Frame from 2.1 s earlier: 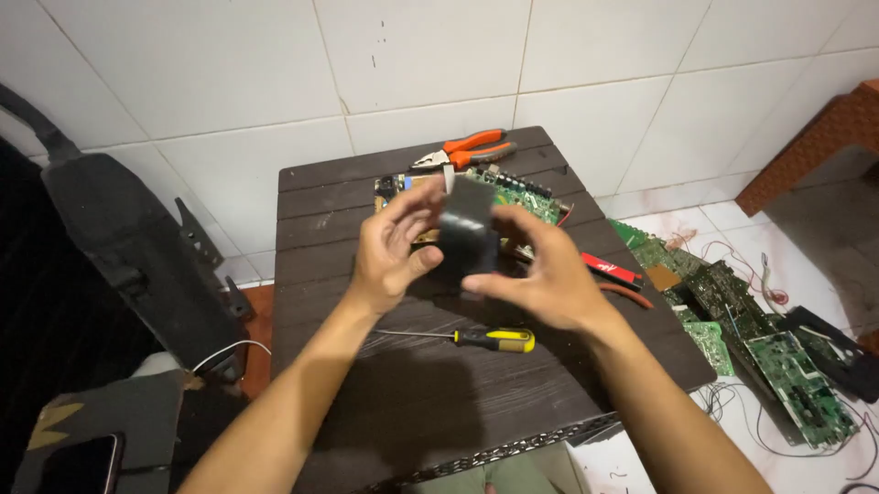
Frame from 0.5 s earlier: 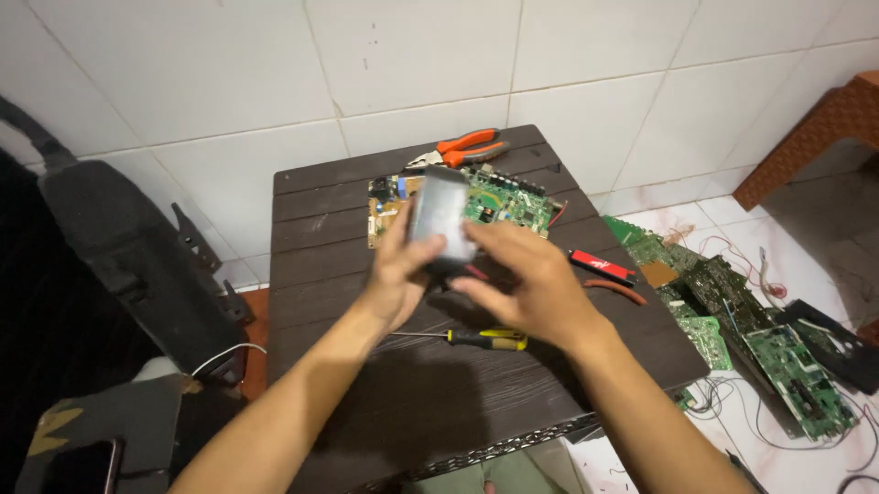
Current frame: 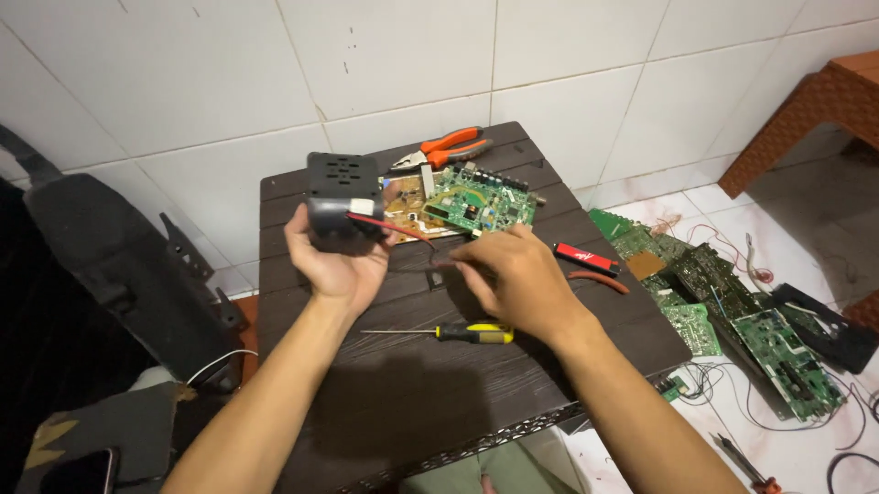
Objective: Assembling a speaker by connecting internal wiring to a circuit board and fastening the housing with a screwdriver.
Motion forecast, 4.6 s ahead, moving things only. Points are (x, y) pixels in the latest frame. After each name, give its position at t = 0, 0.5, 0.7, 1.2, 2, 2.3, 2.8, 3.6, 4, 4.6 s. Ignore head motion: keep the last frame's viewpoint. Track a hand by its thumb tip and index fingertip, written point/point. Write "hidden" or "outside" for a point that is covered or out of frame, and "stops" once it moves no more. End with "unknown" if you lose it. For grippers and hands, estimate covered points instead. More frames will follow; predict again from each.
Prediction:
black speaker with red wire: (343, 202) (386, 212) (387, 228) (408, 237) stops
yellow and black screwdriver: (449, 332) (448, 332) (457, 345) (521, 298) (515, 288) (512, 287) (511, 281) (516, 272) stops
left hand: (305, 201)/(347, 196) (345, 224)/(382, 203) (332, 202)/(392, 173) (363, 206)/(414, 197) (389, 219)/(423, 210) (390, 220)/(423, 218) (387, 218)/(421, 216) stops
right hand: (462, 266)/(453, 257) (462, 351)/(465, 321) (476, 353)/(473, 332) (536, 323)/(537, 297) (535, 299)/(528, 307) (520, 308)/(527, 284) (528, 313)/(511, 295) (532, 285)/(517, 269) (534, 274)/(526, 284) (528, 292)/(517, 282)

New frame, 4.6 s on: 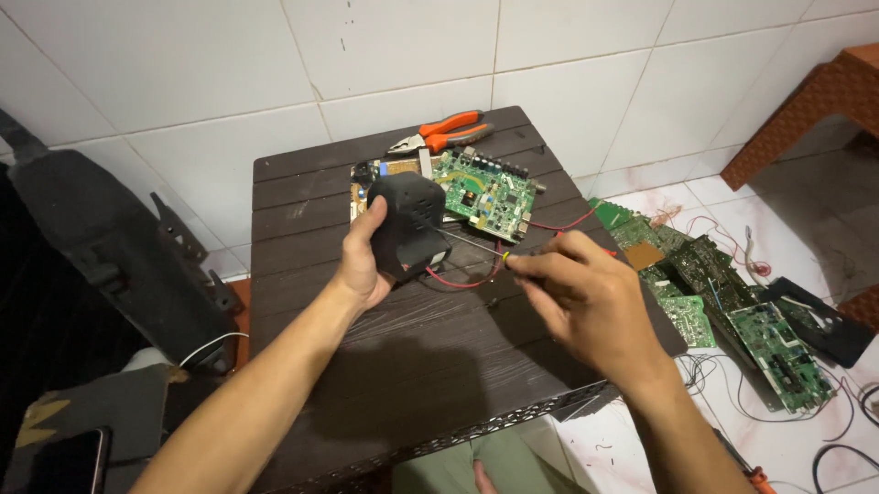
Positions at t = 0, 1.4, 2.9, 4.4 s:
black speaker with red wire: (408, 225) (412, 248) (412, 247) (417, 253)
yellow and black screwdriver: (514, 259) (520, 289) (539, 297) (521, 309)
left hand: (385, 195)/(418, 195) (411, 219)/(432, 202) (379, 200)/(438, 208) (386, 211)/(445, 217)
right hand: (526, 281)/(515, 270) (530, 301)/(526, 289) (544, 305)/(541, 290) (525, 320)/(529, 304)

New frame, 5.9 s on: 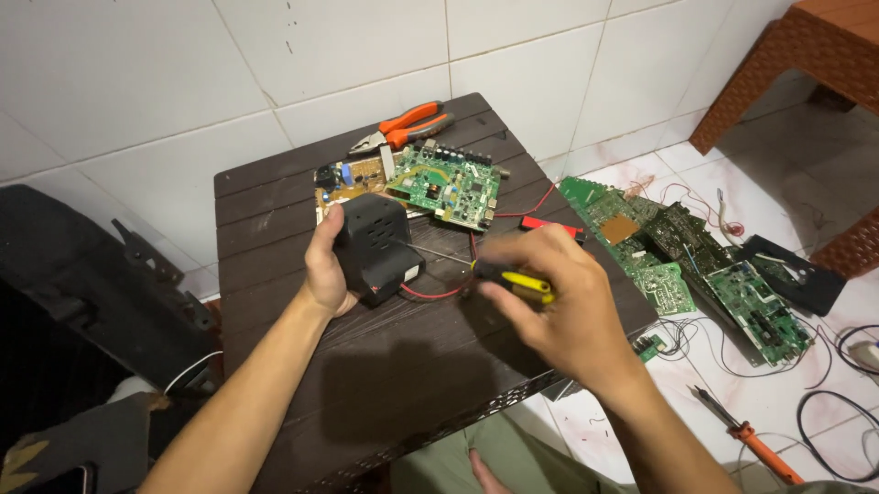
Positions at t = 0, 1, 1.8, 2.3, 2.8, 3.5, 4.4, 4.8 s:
yellow and black screwdriver: (482, 269) (478, 270) (481, 270) (486, 274) (487, 290) (488, 296) (487, 311) (510, 307)
left hand: (336, 207)/(388, 204) (336, 205)/(384, 197) (338, 206)/(389, 199) (353, 209)/(395, 204) (351, 218)/(396, 207) (358, 224)/(400, 213) (353, 239)/(397, 211) (376, 278)/(393, 202)
right hand: (482, 287)/(485, 256) (480, 283)/(495, 267) (490, 282)/(498, 267) (494, 286)/(490, 268) (502, 295)/(493, 283) (496, 308)/(487, 290) (482, 322)/(474, 293) (502, 318)/(497, 292)

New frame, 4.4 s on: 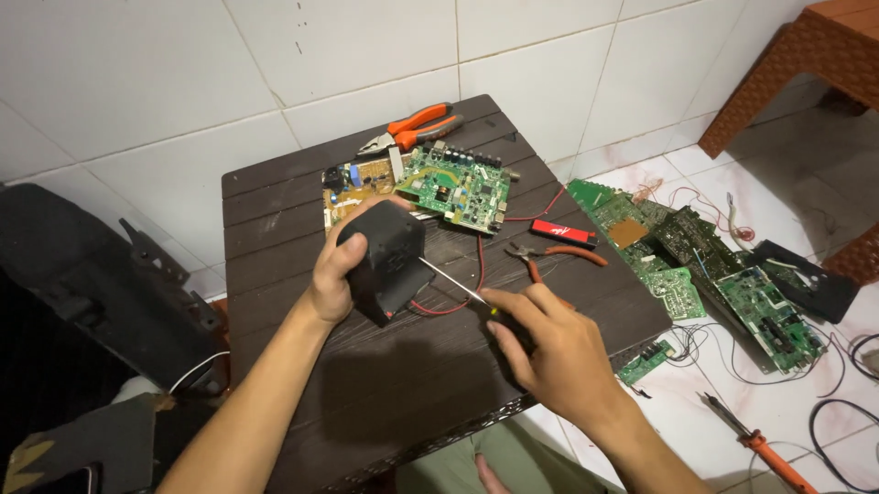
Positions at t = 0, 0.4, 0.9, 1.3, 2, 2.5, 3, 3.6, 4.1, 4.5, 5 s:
black speaker with red wire: (385, 259) (385, 258) (396, 274) (377, 251) (367, 242) (377, 249) (385, 254) (384, 250) stops
yellow and black screwdriver: (499, 314) (522, 310) (531, 306) (535, 299) (496, 300) (491, 298) (494, 288) (492, 282) (493, 273) (496, 265) (497, 261)
left hand: (364, 239)/(408, 211) (387, 279)/(405, 202) (409, 295)/(427, 228) (337, 215)/(394, 200) (312, 196)/(393, 192) (328, 206)/(403, 200) (355, 229)/(405, 206) (342, 217)/(396, 198) (354, 214)/(405, 197) (345, 205)/(401, 192) (345, 205)/(399, 200)
right hand: (493, 325)/(485, 296) (514, 321)/(509, 294) (525, 315)/(521, 289) (531, 313)/(535, 287) (505, 318)/(501, 291) (497, 320)/(493, 289) (503, 299)/(501, 286) (511, 294)/(485, 289) (498, 285)/(497, 275) (504, 275)/(518, 263) (493, 268)/(532, 276)

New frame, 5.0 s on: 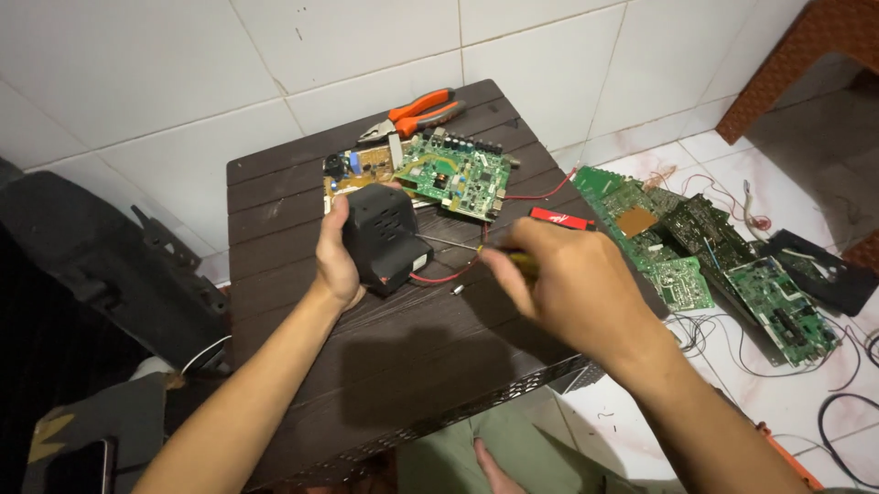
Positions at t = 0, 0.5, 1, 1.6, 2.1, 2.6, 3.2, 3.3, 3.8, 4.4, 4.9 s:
yellow and black screwdriver: (489, 252) (488, 250) (491, 256) (507, 262) (523, 266) (518, 271) (501, 283) (497, 285) (490, 283) (485, 271) (466, 267)
left hand: (341, 196)/(396, 190) (342, 197)/(399, 194) (345, 194)/(405, 194) (345, 191)/(411, 194) (343, 192)/(408, 193) (333, 193)/(411, 194) (345, 197)/(418, 199) (346, 198)/(418, 200) (352, 200)/(421, 201) (350, 195)/(416, 198) (347, 191)/(410, 196)
right hand: (485, 259)/(524, 267) (490, 267)/(502, 257) (501, 274)/(506, 263) (517, 277)/(531, 265) (537, 280)/(552, 268) (529, 285)/(546, 274) (509, 300)/(522, 287) (507, 306)/(517, 288) (496, 302)/(512, 286) (470, 301)/(505, 227) (440, 311)/(513, 257)

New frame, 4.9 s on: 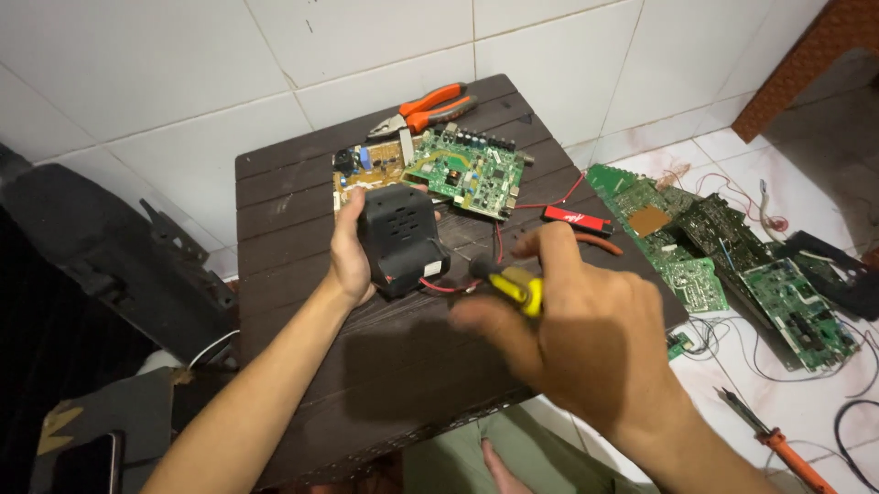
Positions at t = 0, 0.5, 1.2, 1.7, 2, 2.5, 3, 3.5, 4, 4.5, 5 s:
black speaker with red wire: (402, 239) (403, 238) (403, 239) (404, 239) (404, 238) (418, 262) (408, 264) (389, 242) (324, 205) (297, 202) (264, 201)
yellow and black screwdriver: (482, 268) (495, 254) (512, 255) (522, 268) (536, 275) (564, 263) (556, 273) (549, 281) (556, 274) (535, 284) (517, 300)
left hand: (358, 187)/(421, 192) (360, 186)/(421, 192) (359, 188)/(420, 193) (360, 187)/(424, 191) (362, 189)/(423, 192) (447, 290)/(452, 217) (419, 260)/(434, 202) (375, 205)/(419, 198) (253, 185)/(313, 155) (220, 195)/(273, 161) (182, 206)/(237, 168)
right hand: (455, 314)/(532, 258) (476, 297)/(549, 202) (487, 296)/(529, 219) (531, 288)/(534, 270) (545, 293)/(551, 277) (580, 273)/(579, 252) (576, 281)/(577, 263) (565, 288)/(566, 282) (572, 278)/(575, 274) (536, 289)/(541, 281) (525, 299)/(531, 288)

